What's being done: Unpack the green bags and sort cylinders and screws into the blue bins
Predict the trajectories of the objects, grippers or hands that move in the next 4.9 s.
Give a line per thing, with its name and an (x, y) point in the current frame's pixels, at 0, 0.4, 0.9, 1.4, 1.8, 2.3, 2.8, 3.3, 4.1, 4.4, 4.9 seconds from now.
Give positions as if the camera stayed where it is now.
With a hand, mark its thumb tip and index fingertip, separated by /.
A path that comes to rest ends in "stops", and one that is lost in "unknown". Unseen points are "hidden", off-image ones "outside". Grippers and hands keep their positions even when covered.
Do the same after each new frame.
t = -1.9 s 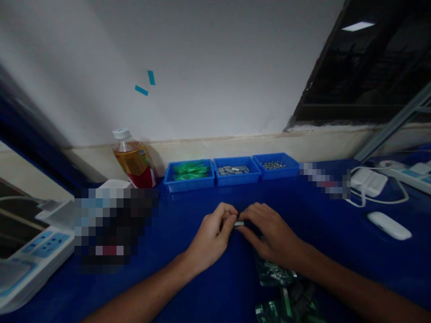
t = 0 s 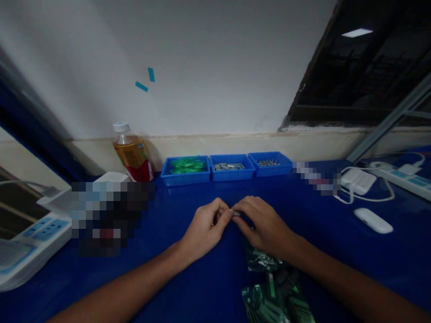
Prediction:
green plastic parts bag: (261, 258) (261, 258) (261, 258) (261, 258) (261, 258) (261, 258) (255, 240) (247, 237) (239, 212) (237, 205) (183, 142)
small gray metal cylinder: (236, 214) (237, 162) hidden hidden hidden hidden hidden hidden hidden hidden hidden
small gray metal cylinder: (253, 231) (253, 231) (253, 231) (243, 219) (241, 220) (241, 214) (240, 162) hidden hidden hidden hidden
left hand: (233, 210)/(229, 218) (249, 260)/(254, 231) (249, 250)/(250, 228) (242, 235)/(245, 222) (238, 220)/(238, 224) (239, 219)/(240, 223) (247, 251)/(247, 227) (245, 250)/(250, 225) (229, 223)/(244, 219) (235, 213)/(238, 219) (177, 147)/(178, 143)
right hand: (237, 220)/(233, 216) (239, 163)/(239, 163) (244, 188)/(238, 187) (249, 223)/(248, 225) (245, 227)/(242, 222) (248, 214)/(251, 219) (242, 162)/(242, 163) (230, 165)/(235, 164) (246, 201)/(244, 218) (247, 211)/(238, 207) (245, 220)/(236, 208)

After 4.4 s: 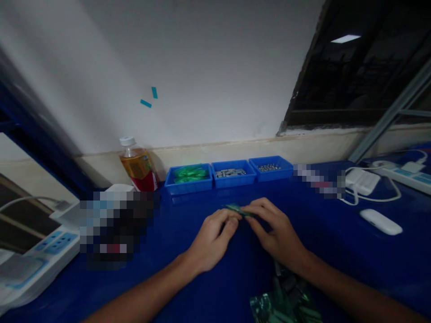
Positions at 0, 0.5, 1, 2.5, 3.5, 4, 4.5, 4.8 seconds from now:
green plastic parts bag: (237, 211) (184, 152) (189, 169) hidden hidden hidden hidden hidden
small green plastic parts bag: hidden hidden (296, 263) (254, 217) (253, 212) stops
small gray metal cylinder: hidden hidden hidden hidden hidden (246, 224) (248, 227) (243, 234)
left hand: (237, 219)/(241, 225) (179, 156)/(180, 153) (183, 171)/(182, 168) (233, 216)/(238, 215) unknown
right hand: (250, 217)/(240, 213) (248, 225)/(238, 214) (255, 222)/(247, 211) (254, 219)/(249, 216) (247, 229)/(250, 236) (247, 234)/(250, 238) (246, 234)/(247, 235) (244, 237)/(253, 249)

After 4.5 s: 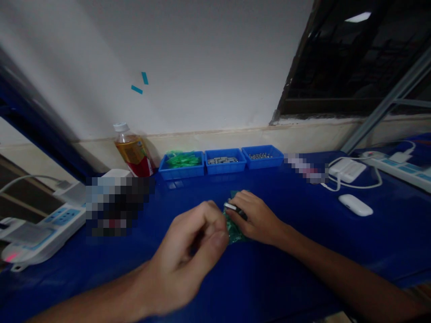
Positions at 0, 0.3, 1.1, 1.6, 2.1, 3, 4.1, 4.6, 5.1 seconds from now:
small gray metal cylinder: (230, 206) (225, 211) (218, 212) (218, 210) (221, 212) (218, 212) (223, 212) (227, 205) (229, 202)
left hand: (224, 227)/(225, 217) (220, 219)/(228, 211) (217, 218)/(220, 214) (215, 214)/(217, 209) (216, 214)/(216, 217) (218, 217)/(220, 211) (217, 213)/(217, 217) (221, 209)/(223, 208) (227, 209)/(227, 202)
right hand: (228, 212)/(230, 214) (225, 214)/(233, 224) (224, 211)/(225, 218) (224, 213)/(223, 214) (223, 216)/(222, 214) (224, 214)/(224, 219) (224, 216)/(224, 214) (229, 210)/(227, 207) (234, 199)/(232, 203)

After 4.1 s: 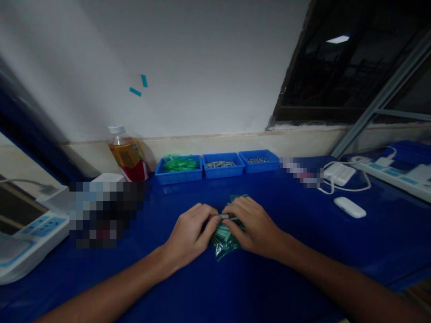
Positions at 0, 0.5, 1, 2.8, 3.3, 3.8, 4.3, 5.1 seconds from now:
black smartphone: (113, 217) (113, 217) (113, 217) (113, 217) (117, 205) (115, 203) (115, 206) (105, 210)
small gray metal cylinder: (224, 216) (228, 209) (230, 206) (226, 202) (226, 205) (225, 210) (222, 213) (228, 193)
left hand: (218, 217)/(218, 222) (222, 213)/(224, 212) (228, 213)/(228, 205) (137, 226)/(90, 208) (131, 217)/(84, 207) (125, 215)/(77, 210) (136, 217)/(102, 206) (226, 191)/(226, 196)
right hand: (226, 220)/(226, 219) (230, 214)/(229, 211) (235, 202)/(233, 207) (232, 207)/(232, 207) (233, 209)/(233, 210) (231, 214)/(232, 214) (229, 215)/(231, 217) (233, 192)/(233, 193)

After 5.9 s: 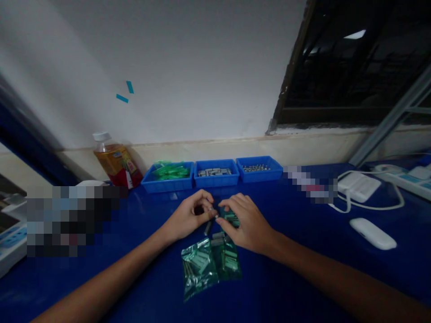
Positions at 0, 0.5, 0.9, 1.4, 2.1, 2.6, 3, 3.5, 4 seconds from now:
small gray metal cylinder: (215, 214) (221, 209) (218, 208) (218, 174) hidden hidden hidden hidden hidden
small gray metal cylinder: (208, 228) (208, 228) (208, 228) (202, 224) (214, 213) (216, 214) (217, 211) hidden hidden
left hand: (219, 214)/(213, 211) (221, 213)/(223, 209) (215, 204)/(213, 218) (207, 226)/(206, 224) (215, 213)/(214, 214) (212, 211)/(215, 213) (212, 210)/(214, 216) (219, 245)/(226, 233) (213, 238)/(222, 230)
right hand: (220, 222)/(221, 214) (224, 211)/(225, 219) (223, 208)/(222, 207) (224, 179)/(226, 175) (219, 214)/(218, 218) (218, 216)/(217, 216) (217, 218)/(217, 215) (236, 173)/(241, 165) (301, 181)/(327, 165)

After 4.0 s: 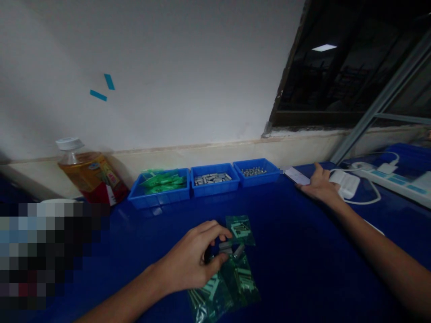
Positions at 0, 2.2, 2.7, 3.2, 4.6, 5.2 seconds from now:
black smartphone: (51, 260) (254, 275) outside (410, 239) (410, 239) hidden
large green plastic parts bag: (209, 299) hidden (213, 279) (203, 247) (233, 270) (233, 270)
small green plastic parts bag: (240, 231) (240, 231) (240, 231) (240, 231) (223, 213) (149, 174)
left hand: (223, 255)/(232, 243) outside/(220, 264) (229, 295)/(223, 261) (217, 249)/(214, 234) (222, 235)/(226, 221) (152, 178)/(146, 172)
right hand: (296, 180)/(318, 163) (332, 280)/(273, 233) outside/(423, 235) (406, 193)/(410, 207) (234, 208)/(224, 210) (229, 226)/(216, 216)

